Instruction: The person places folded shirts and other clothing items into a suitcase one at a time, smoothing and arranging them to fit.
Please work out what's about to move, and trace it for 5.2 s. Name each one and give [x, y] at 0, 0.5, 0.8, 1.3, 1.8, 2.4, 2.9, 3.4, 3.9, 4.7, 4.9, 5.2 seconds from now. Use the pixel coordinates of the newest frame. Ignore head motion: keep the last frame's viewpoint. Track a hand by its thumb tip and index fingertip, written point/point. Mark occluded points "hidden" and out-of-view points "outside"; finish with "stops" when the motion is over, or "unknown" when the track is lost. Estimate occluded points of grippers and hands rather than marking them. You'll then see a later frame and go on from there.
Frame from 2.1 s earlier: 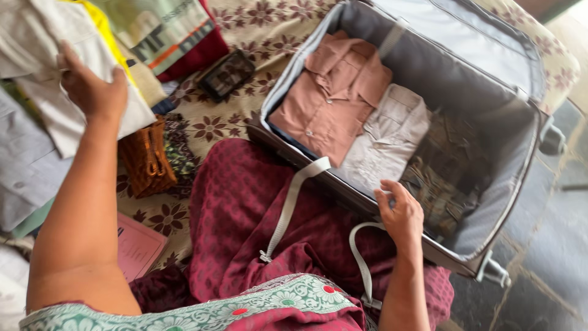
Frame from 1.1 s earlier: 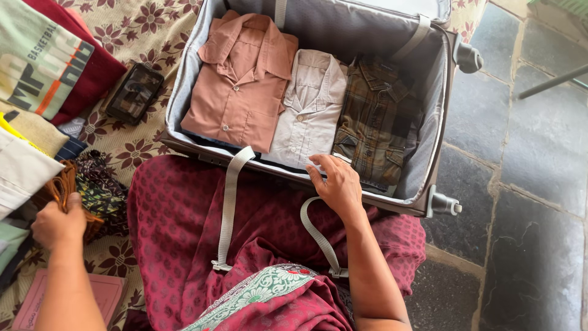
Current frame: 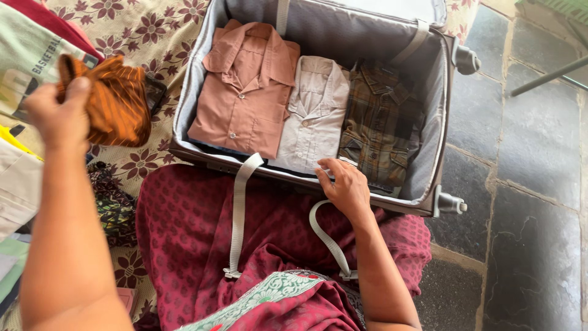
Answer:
orange-brown striped cloth: [110, 101] [139, 97] [136, 103] [145, 107] [146, 108] [139, 109] stops
light grey folded shirt: [312, 115] [312, 115] [312, 115] [312, 115] [312, 115] [312, 115] [312, 115] [312, 115] [310, 104] [307, 107] [284, 142] [277, 153]
left hand: [83, 86]/[79, 91] [124, 82]/[124, 86] [109, 87]/[101, 89] [133, 110]/[109, 96] [124, 106]/[109, 99] [275, 126]/[269, 114] [278, 134]/[271, 122] [275, 134]/[270, 121] [273, 133]/[269, 121] [271, 110]/[284, 133] [270, 99]/[293, 118] [280, 132]/[285, 136]
right hand: [317, 170]/[321, 164] [315, 169]/[320, 163] [313, 170]/[319, 164] [311, 169]/[317, 163] [311, 169]/[316, 163] [312, 166]/[317, 161] [303, 161]/[302, 141] [300, 167]/[288, 149] [302, 160]/[290, 149] [316, 151]/[309, 137] [286, 188]/[274, 176] [264, 210]/[249, 198]

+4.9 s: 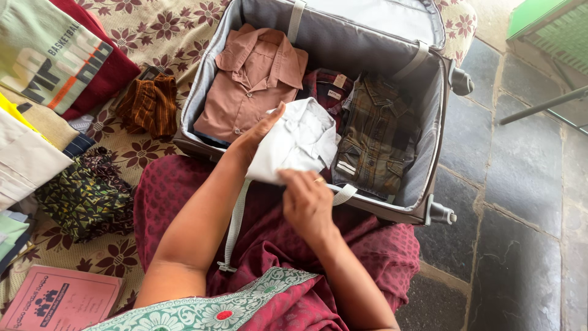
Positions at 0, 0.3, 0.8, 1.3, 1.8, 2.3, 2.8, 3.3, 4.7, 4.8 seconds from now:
light grey folded shirt: [294, 143] [286, 154] [273, 138] [142, 118] [18, 45] stops
salmon pink folded shirt: [251, 86] [251, 86] [251, 86] [251, 86] [251, 86] [251, 86] [251, 86] [246, 87] [283, 143] [286, 143]
left hand: [283, 101]/[303, 122] [288, 135]/[293, 140] [259, 125]/[271, 127] [116, 105]/[136, 97] outside [179, 89]/[168, 66] [235, 150]/[245, 116] [229, 133]/[244, 110] [253, 165]/[247, 152] [241, 163]/[239, 156]
right hand: [295, 186]/[285, 172] [271, 206]/[259, 192] [349, 164]/[343, 158] [336, 168]/[339, 164] [333, 169]/[339, 166] [329, 167]/[336, 163] [325, 171]/[331, 164] [328, 170]/[329, 165] [302, 181]/[293, 179] [306, 181]/[297, 179]

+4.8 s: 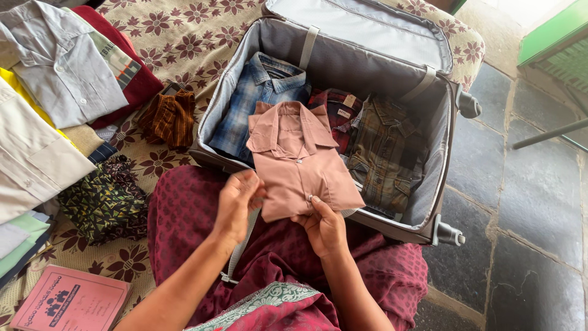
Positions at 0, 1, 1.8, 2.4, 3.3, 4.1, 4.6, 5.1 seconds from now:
salmon pink folded shirt: [300, 161] [275, 181] [116, 170] [35, 76] [74, 72] stops
olive plaid folded shirt: [388, 156] [388, 156] [388, 156] [388, 156] [388, 156] [388, 156] [388, 156] [382, 145]
left hand: [255, 179]/[254, 172] [190, 155]/[246, 132] [52, 197]/[74, 142] outside [227, 126]/[224, 114] [311, 163]/[305, 158] [311, 174]/[304, 159] [310, 177]/[303, 159]
right hand: [318, 198]/[309, 197] [308, 231]/[297, 229] [307, 166]/[312, 151] [303, 174]/[309, 163] [298, 175]/[304, 164] [311, 173]/[314, 160] [367, 206]/[377, 182] [367, 204]/[371, 183]

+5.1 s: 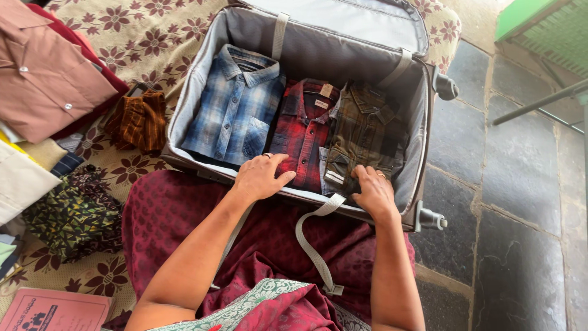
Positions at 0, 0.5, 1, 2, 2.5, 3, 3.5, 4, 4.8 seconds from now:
olive plaid folded shirt: [364, 136] [367, 128] [367, 126] [262, 175] [189, 184] [47, 123] [8, 97] stops
left hand: [294, 173]/[286, 155] [293, 175]/[286, 156] [292, 171]/[289, 156] [213, 161]/[259, 154] [136, 178]/[167, 158] outside [19, 116]/outside [191, 123]/[189, 111] [231, 144]/[239, 131]
right hand: [353, 196]/[356, 174] [362, 177]/[364, 164] [362, 171]/[365, 158] [287, 282]/[280, 262] [265, 259]/[254, 239] [302, 175]/[307, 158] [294, 174]/[300, 161] [295, 176]/[300, 166] [289, 179]/[294, 170]

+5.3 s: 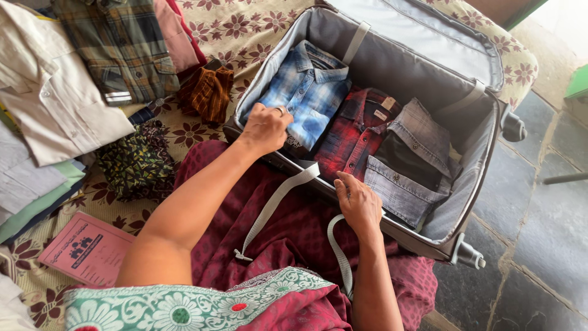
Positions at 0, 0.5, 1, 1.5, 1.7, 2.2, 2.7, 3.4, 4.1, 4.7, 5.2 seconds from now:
blue plaid folded shirt: [305, 95] [321, 132] [322, 152] [311, 162] [294, 139] [258, 130] [182, 116] [96, 51] [120, 61] stops
left hand: [280, 128]/[286, 124] [323, 183]/[329, 166] [261, 164]/[259, 157] [227, 132]/[292, 123] [208, 138]/[268, 136] [229, 147]/[249, 124] [174, 146]/[188, 124] outside [210, 89]/[194, 60] [307, 142]/[300, 125] [301, 138]/[295, 122]
right hand: [337, 181]/[340, 173] [335, 189]/[324, 176] [320, 192]/[324, 173] [334, 227]/[338, 188] [329, 225]/[333, 186] [328, 196]/[321, 189] [348, 162]/[355, 152] [334, 171]/[340, 160] [332, 170]/[339, 159] [328, 172]/[336, 160] [376, 162]/[381, 151]

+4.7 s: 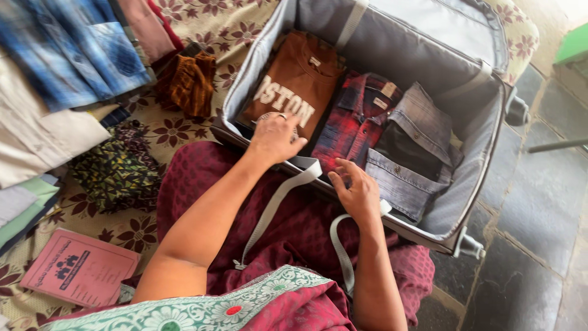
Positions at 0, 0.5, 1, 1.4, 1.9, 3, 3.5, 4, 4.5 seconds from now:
grey and black denim garment: [410, 152] [410, 152] [410, 152] [415, 146] [419, 147] [435, 146] [435, 137] [409, 74] [66, 165]
left hand: [305, 141]/[296, 122] [298, 137]/[291, 119] [297, 138]/[291, 115] [298, 138]/[292, 114] [301, 138]/[294, 115] [426, 157]/[414, 120] [411, 148]/[427, 122] [391, 104]/[434, 56] [41, 134]/outside
right hand: [330, 174]/[337, 161] [380, 163]/[386, 150] [358, 193]/[377, 154] [378, 188]/[364, 165] [389, 181]/[388, 170] [407, 185]/[411, 159] [391, 179]/[403, 166] [426, 178]/[436, 165] [415, 174]/[420, 171]

